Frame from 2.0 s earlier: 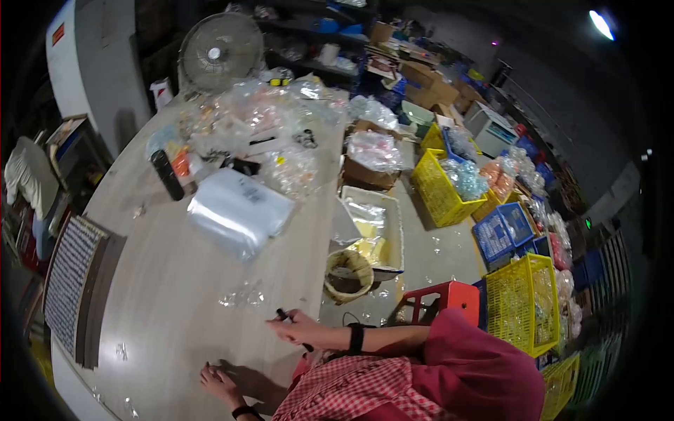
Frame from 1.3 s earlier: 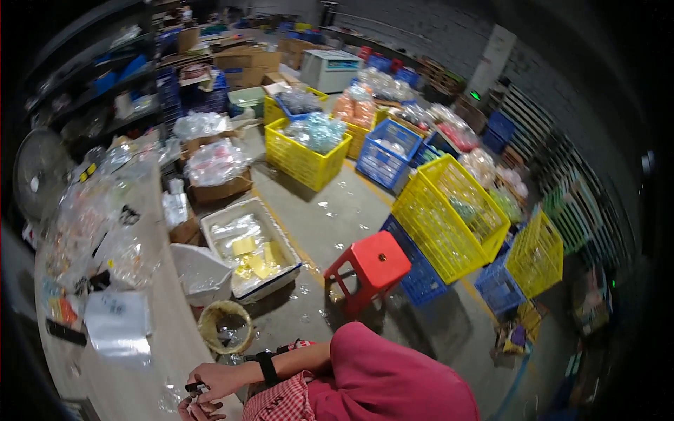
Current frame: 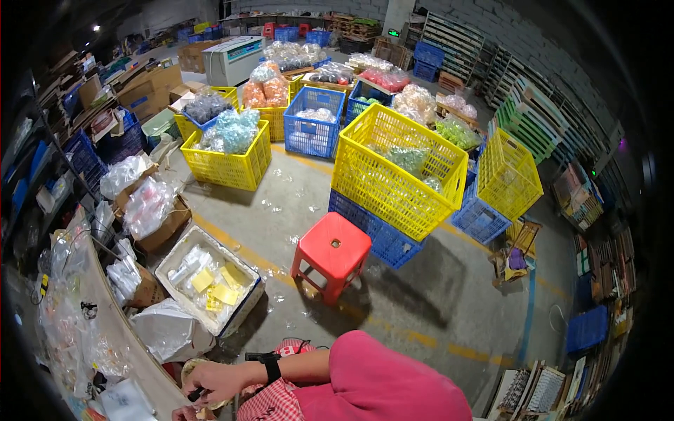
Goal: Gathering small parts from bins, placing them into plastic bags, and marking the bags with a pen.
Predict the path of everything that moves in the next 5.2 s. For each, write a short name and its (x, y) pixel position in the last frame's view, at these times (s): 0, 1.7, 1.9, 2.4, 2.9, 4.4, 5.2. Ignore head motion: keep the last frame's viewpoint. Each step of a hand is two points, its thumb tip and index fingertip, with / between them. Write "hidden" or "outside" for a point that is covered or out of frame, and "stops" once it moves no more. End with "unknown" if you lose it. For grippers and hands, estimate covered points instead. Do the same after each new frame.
black marker pen: (197, 394) (209, 390) (227, 386) (247, 391) (243, 376) (461, 233) (535, 212)
left hand: (185, 405)/(193, 410) (196, 401)/(200, 405) (223, 401)/(217, 395) outside outside/(180, 418) (431, 258)/(424, 258) (510, 217)/(506, 222)
right hand: (204, 405)/(199, 394) (211, 398)/(207, 388) (227, 397)/(219, 389) (247, 397)/(230, 392) (247, 382)/(232, 377) (459, 219)/(445, 220) (532, 205)/(524, 209)

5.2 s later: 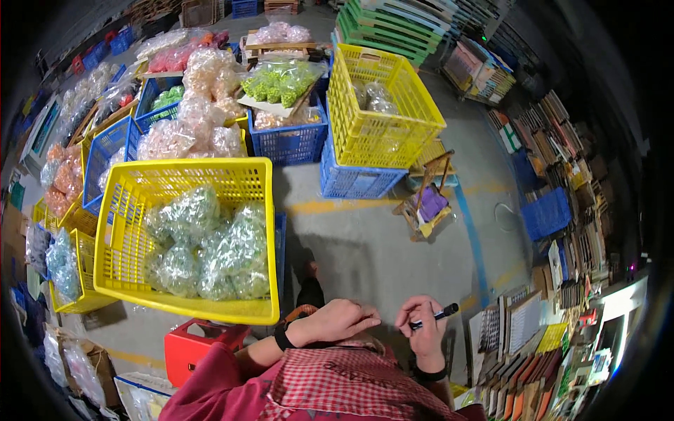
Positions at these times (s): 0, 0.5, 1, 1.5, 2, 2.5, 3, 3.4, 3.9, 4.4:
black marker pen: (434, 317) (419, 173) (398, 108) (361, 109) (356, 110) (356, 107) (355, 110) (352, 96) (321, 94) (302, 254)
smaller clear bag of orange parts: (307, 115) (307, 115) (307, 115) (307, 115) (307, 115) (312, 125) (320, 114) (307, 79) (314, 120) (336, 307)
left hand: (377, 325)/(373, 321) (325, 193)/(325, 191) (302, 121)/(300, 121) (313, 129)/(312, 128) (313, 123)/(313, 117) (315, 131)/(315, 124) (316, 119)/(314, 118) (292, 85)/(292, 85) (295, 141)/(295, 128) (366, 343)/(332, 337)
right hand: (427, 299)/(406, 307) (399, 168)/(391, 174) (397, 109)/(393, 104) (360, 110)/(363, 103) (359, 114)/(363, 98) (351, 113)/(364, 101) (356, 113)/(361, 99) (350, 97)/(355, 89) (323, 95)/(312, 110) (321, 272)/(312, 283)

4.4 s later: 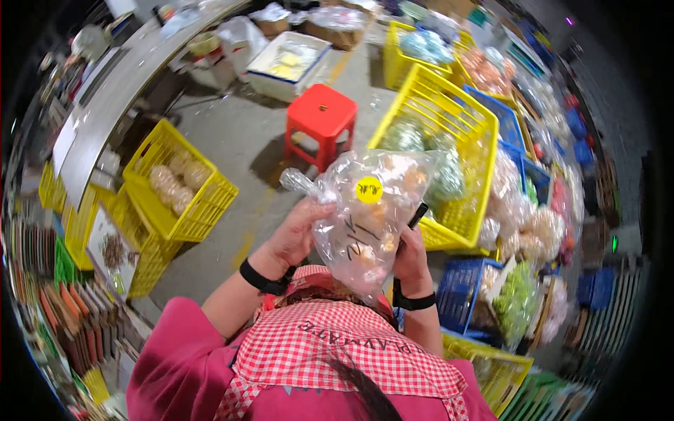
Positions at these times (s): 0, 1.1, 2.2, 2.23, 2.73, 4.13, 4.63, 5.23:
black marker pen: (416, 218) (167, 130) (195, 61) (198, 58) (198, 48) hidden hidden (153, 85)
smaller clear bag of orange parts: (364, 216) (148, 176) (144, 155) (145, 150) (132, 106) hidden hidden (110, 96)
fuller clear bag of orange parts: (181, 162) (181, 162) (181, 162) (181, 162) (181, 162) (180, 165) (190, 166) (146, 153)
left hand: (333, 207)/(349, 192) (128, 191)/(123, 183) (127, 140)/(127, 145) (127, 135)/(128, 140) (118, 80)/(118, 83) (183, 167)/(180, 171) (185, 164)/(184, 165) (144, 152)/(146, 155)
right hand: (393, 227)/(386, 215) (158, 144)/(160, 148) (185, 71)/(185, 76) (189, 66)/(189, 72) (191, 54)/(190, 58) (147, 72)/(145, 71) (147, 83)/(146, 85) (155, 83)/(151, 84)

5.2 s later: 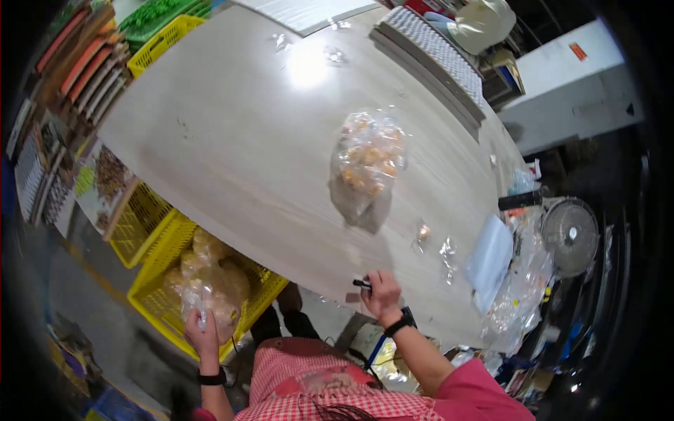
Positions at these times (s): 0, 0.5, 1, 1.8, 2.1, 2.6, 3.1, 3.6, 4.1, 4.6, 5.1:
black marker pen: (364, 284) (372, 283) (442, 299) (438, 250) (421, 228) (409, 216) (407, 224) (448, 261) (481, 283) stops
fuller clear bag of orange parts: (214, 298) (280, 296) (370, 289) (339, 212) (367, 233) stops
small clear packet with an orange part: (423, 234) (423, 234) (423, 234) (423, 234) (423, 234) (423, 234) (412, 240) (478, 287) (503, 310) (500, 338) (471, 351)
left hand: (208, 310)/(203, 316) (203, 299)/(204, 298) (335, 239)/(359, 235) (326, 182)/(322, 154) (534, 312)/(551, 307) unknown
right hand: (368, 285)/(368, 278) (359, 282)/(347, 264) (434, 289)/(423, 291) (430, 248)/(427, 244) (410, 228)/(414, 232) (402, 218)/(415, 207) (392, 235)/(395, 227) (427, 271)/(431, 251) (463, 287)/(455, 271) (471, 281)/(462, 275) (471, 283)/(462, 272)

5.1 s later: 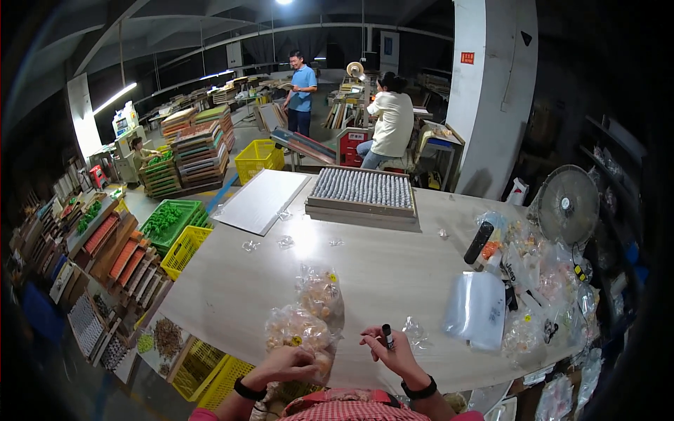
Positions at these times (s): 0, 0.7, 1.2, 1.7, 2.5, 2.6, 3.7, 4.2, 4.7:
black marker pen: (389, 338) (392, 339) (424, 334) (400, 328) (373, 341) (373, 340) (378, 348) (388, 351) (394, 352)
small clear packet with an orange part: (321, 362) (262, 311) (200, 267) (324, 321) (356, 338) (356, 337) (356, 349) (368, 347) (365, 350)
left hand: (317, 373)/(313, 374) (262, 316)/(266, 325) (177, 294)/(184, 298) (306, 327)/(311, 334) (345, 348)/(347, 351) (344, 349)/(346, 351) (350, 353)/(346, 356) (354, 367)/(353, 350) (365, 376)/(367, 362)
right hand: (369, 339)/(365, 335) (373, 339)/(370, 335) (399, 332)/(399, 320) (380, 326)/(378, 310) (352, 347)/(355, 330) (352, 347)/(355, 330) (361, 355)/(362, 344) (373, 355)/(373, 349) (379, 356)/(385, 347)

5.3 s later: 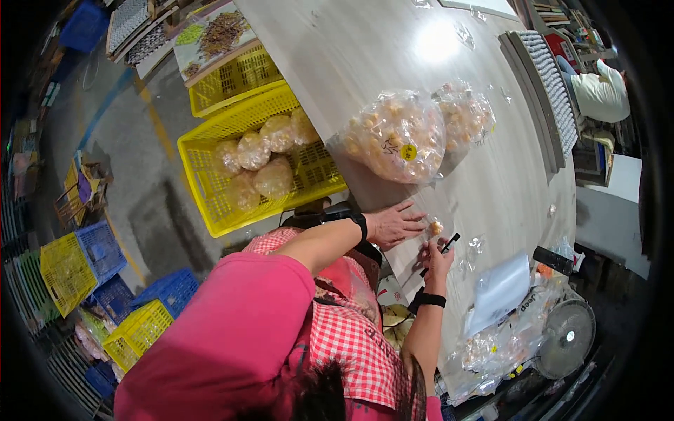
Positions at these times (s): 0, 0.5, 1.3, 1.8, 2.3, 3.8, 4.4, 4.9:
black marker pen: (443, 250) (438, 245) (451, 265) (464, 275) (479, 290) (476, 276) (419, 254) (407, 251)
small clear packet with an orange part: (434, 227) (433, 227) (433, 227) (433, 227) (433, 227) (433, 227) (428, 217) (419, 217)
left hand: (404, 240)/(420, 232) (396, 239)/(412, 231) (404, 240)/(424, 228) (435, 279)/(429, 265) (447, 298)/(443, 289) (394, 230)/(413, 227) (395, 225)/(416, 226) (387, 219)/(410, 219)
right hand: (430, 241)/(440, 239) (427, 241)/(438, 240) (461, 258)/(447, 254) (482, 260)/(472, 263) (511, 279)/(486, 293) (484, 278)/(481, 265) (422, 240)/(426, 233) (408, 236)/(418, 228)

